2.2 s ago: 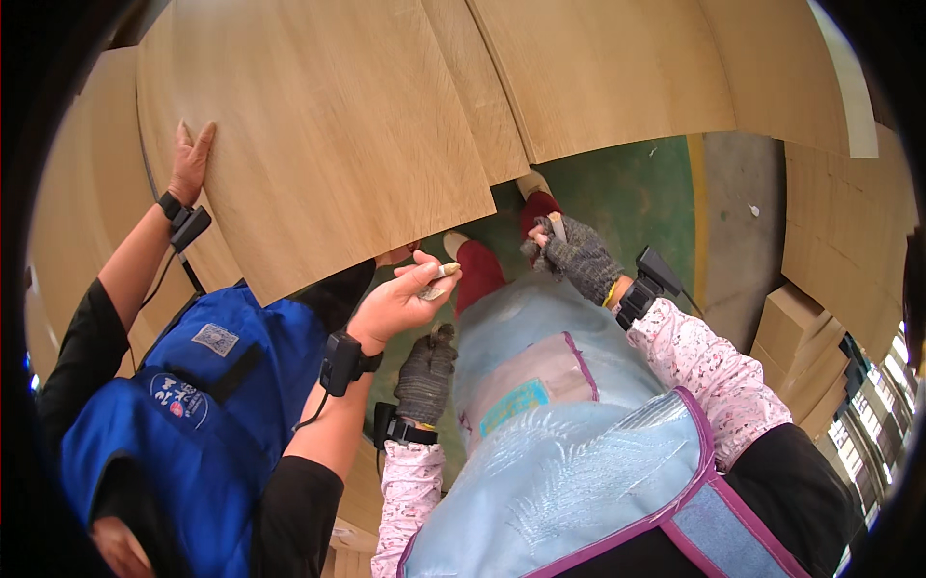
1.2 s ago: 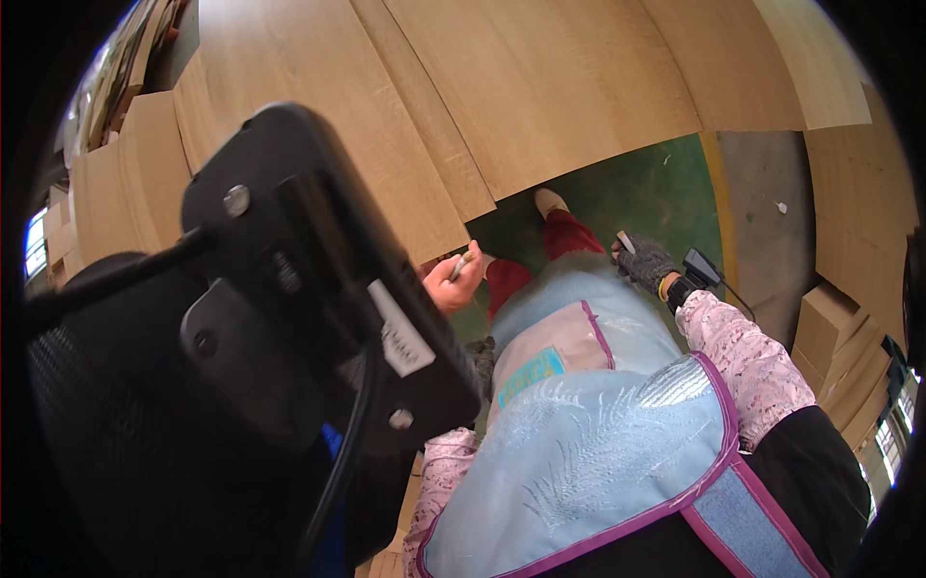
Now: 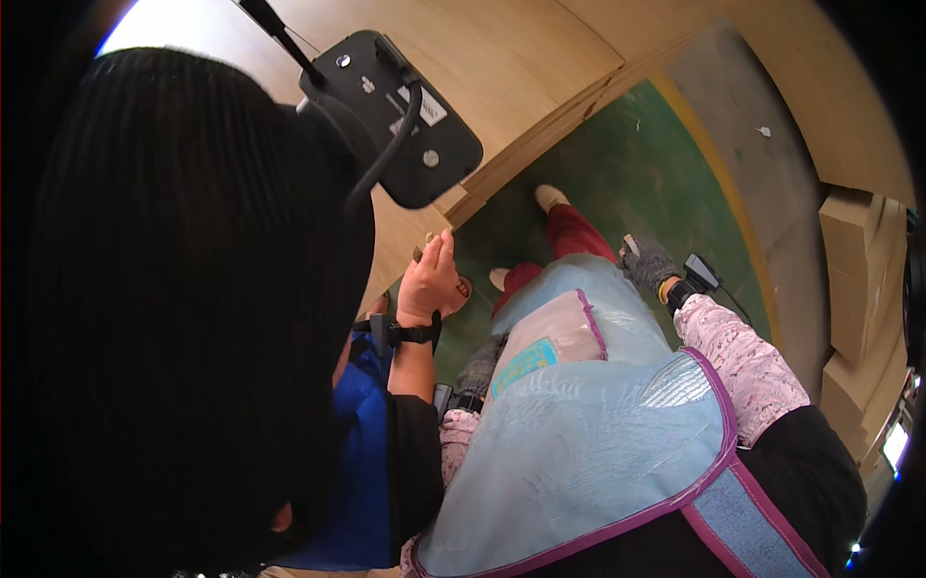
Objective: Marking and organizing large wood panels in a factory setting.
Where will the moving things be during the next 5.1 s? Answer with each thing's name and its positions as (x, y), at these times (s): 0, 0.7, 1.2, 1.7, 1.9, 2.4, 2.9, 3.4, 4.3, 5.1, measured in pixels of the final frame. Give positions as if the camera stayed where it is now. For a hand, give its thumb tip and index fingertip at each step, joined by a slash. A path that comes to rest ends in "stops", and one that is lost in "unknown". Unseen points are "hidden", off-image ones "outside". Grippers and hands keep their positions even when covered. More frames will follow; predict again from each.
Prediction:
white marking crayon: (632, 246) (634, 241) (656, 284) (631, 256) (638, 260) (627, 223) (583, 222) (594, 239) (531, 192) (497, 235)
left hand: (447, 261)/(443, 244) (483, 344)/(476, 341) (472, 334)/(461, 335) (466, 330)/(455, 332) (464, 329)/(454, 331) (459, 331)/(454, 329) (394, 194)/(392, 196) (357, 260)/(360, 232) (442, 377)/(444, 375) (454, 434)/(452, 430)
right hand: (617, 249)/(624, 255) (622, 243)/(627, 246) (647, 284)/(651, 286) (618, 259)/(622, 263) (629, 262)/(633, 268) (620, 231)/(627, 227) (574, 235)/(583, 229) (577, 251)/(584, 243) (520, 207)/(531, 199) (492, 256)/(508, 243)

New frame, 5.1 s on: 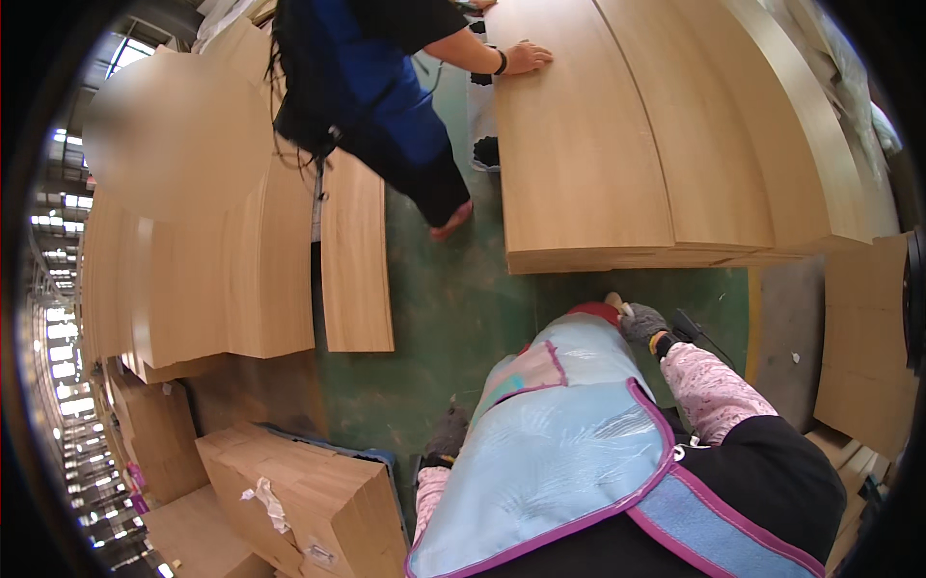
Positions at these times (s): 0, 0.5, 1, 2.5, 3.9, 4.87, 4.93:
white marking crayon: (627, 309) (540, 277) (544, 313) (541, 419) stops
small metal scraper blade: hidden hidden hidden (464, 283) (454, 307) (462, 284) (462, 285)
left hand: (466, 413)/(460, 410) (415, 410)/(413, 408) (371, 353)/(372, 339) (444, 291)/(462, 277) (435, 304)/(457, 297) (444, 293)/(461, 282) (444, 294)/(461, 283)
right hand: (618, 318)/(625, 317) (528, 284)/(536, 281) (533, 313)/(541, 317) (531, 411)/(530, 417) stops

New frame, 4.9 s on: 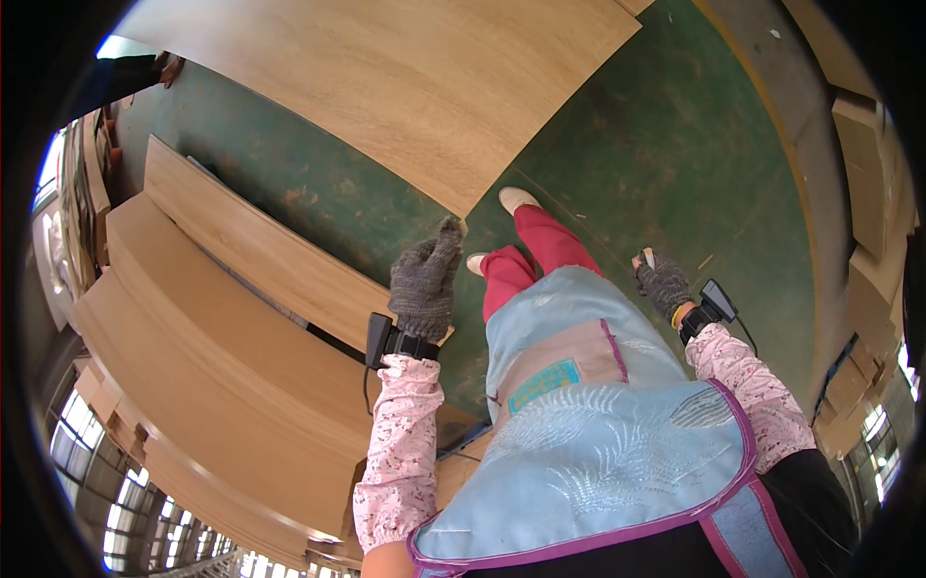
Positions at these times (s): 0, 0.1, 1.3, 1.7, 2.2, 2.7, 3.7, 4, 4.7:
small metal scraper blade: (462, 227) (462, 227) (485, 257) (453, 242) (476, 317) (430, 395) (405, 373) (412, 371) (426, 361)
long oak-veneer wood panel: (252, 243) (252, 243) (252, 243) (252, 243) (252, 243) (252, 243) (378, 294) (384, 297) (354, 292)
left hand: (455, 254)/(459, 227) (457, 254)/(459, 228) (463, 278)/(466, 250) (469, 251)/(462, 248) (482, 318)/(485, 317) (443, 400)/(443, 377) (407, 371)/(407, 371) (413, 369)/(415, 371) (427, 359)/(429, 356)
right hand: (635, 260)/(638, 267) (634, 260)/(637, 266) (634, 259)/(639, 269) (638, 257)/(644, 267) (636, 253)/(643, 258) (432, 403)/(421, 386) (457, 321)/(469, 307) (459, 322)/(472, 309) (453, 375)/(456, 359)

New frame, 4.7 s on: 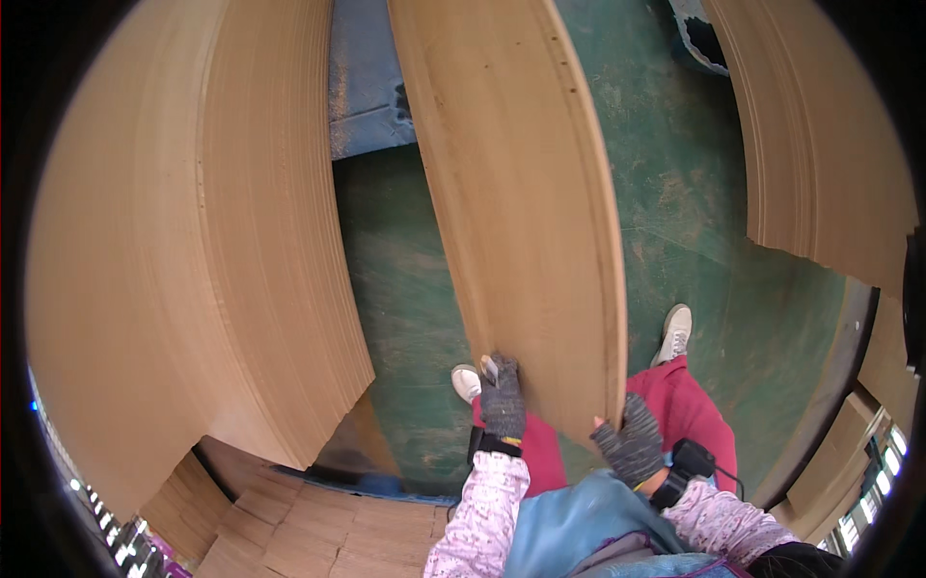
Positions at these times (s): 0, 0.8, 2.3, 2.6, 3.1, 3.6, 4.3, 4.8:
small metal scraper blade: (489, 367) (364, 465) hidden hidden hidden hidden hidden hidden
long oak-veneer wood panel: (518, 181) (320, 200) (546, 103) outside hidden hidden hidden hidden
left hand: (501, 367)/(493, 363) (372, 462)/(365, 450) (362, 454)/(372, 455) (379, 477)/(408, 474) (728, 498)/(796, 491) (888, 228)/(870, 221) unknown
right hand: (596, 425)/(612, 403) (415, 413)/(414, 394) (659, 441)/(654, 432) (722, 468)/(718, 455) (895, 384)/(884, 374) unknown

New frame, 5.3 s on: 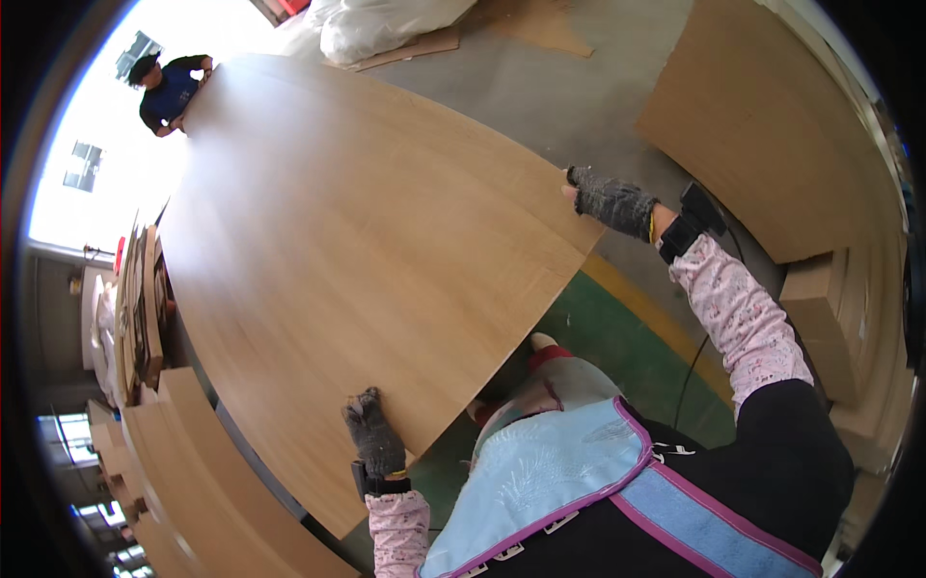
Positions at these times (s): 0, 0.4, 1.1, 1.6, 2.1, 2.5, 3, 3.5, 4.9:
white marking crayon: hidden hidden hidden (528, 424) (575, 313) (593, 371) (528, 403) (540, 382) (631, 303)
small metal scraper blade: hidden (395, 361) (415, 449) (527, 446) (583, 380) (572, 426) (511, 437) (532, 415) (627, 314)
long oak-veneer wood panel: (383, 224) (392, 210) (433, 252) stops
left hand: (371, 395)/(372, 397) (404, 356)/(397, 365) (433, 452)/(443, 427) (544, 421)/(539, 415) (604, 351)/(567, 352) (596, 372)/(564, 370) (529, 394)/(513, 399) (531, 376)/(526, 375) (607, 288)/(604, 293)
right hand: (568, 194)/(571, 179) (569, 208)/(573, 173) (555, 335)/(531, 295) (540, 436)/(521, 426) (579, 298)/(560, 320) (604, 350)/(575, 367) (578, 193)/(553, 181) (572, 207)/(551, 199) (574, 211)/(554, 202)

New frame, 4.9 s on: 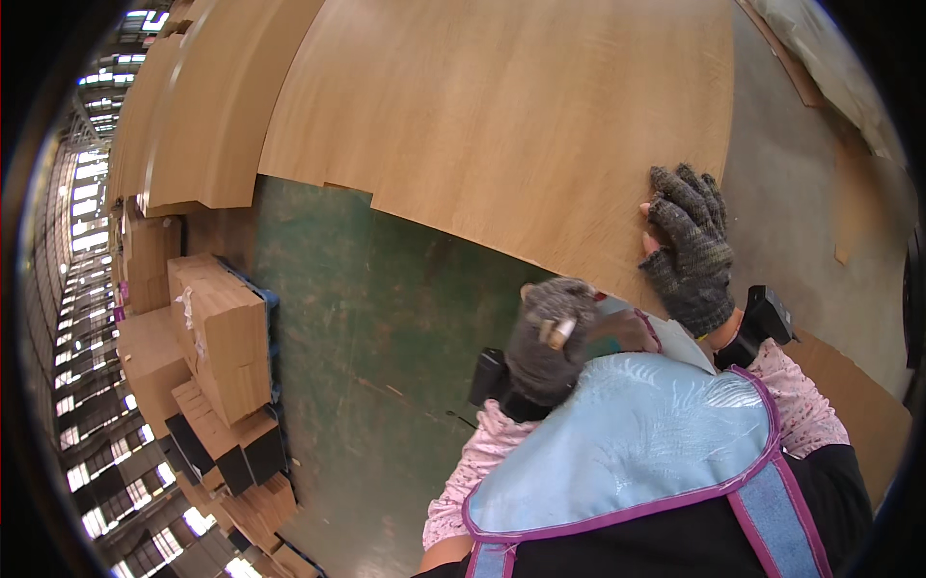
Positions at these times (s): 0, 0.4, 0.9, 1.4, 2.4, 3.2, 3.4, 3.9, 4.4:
white marking crayon: (561, 332) (547, 308) (469, 282) (511, 299) (474, 289) (548, 317) (589, 333) (556, 314) (599, 346)
small metal scraper blade: (547, 331) (515, 319) (427, 300) (474, 315) (427, 309) (513, 338) (563, 350) (524, 330) (571, 308)
left hand: (570, 299)/(565, 296) (547, 294)/(541, 291) (486, 269)/(480, 271) (506, 283)/(501, 284) (474, 284)/(467, 278) (588, 315)/(583, 313) (591, 317)/(590, 315) (579, 302)/(573, 303) (620, 342)/(611, 316)
right hand: (654, 238)/(654, 209) (658, 237)/(653, 210) (654, 242)/(651, 219) (658, 243)/(650, 222) (654, 240)/(646, 219) (652, 242)/(643, 218) (645, 245)/(644, 218) (647, 243)/(642, 218) (644, 340)/(637, 284)

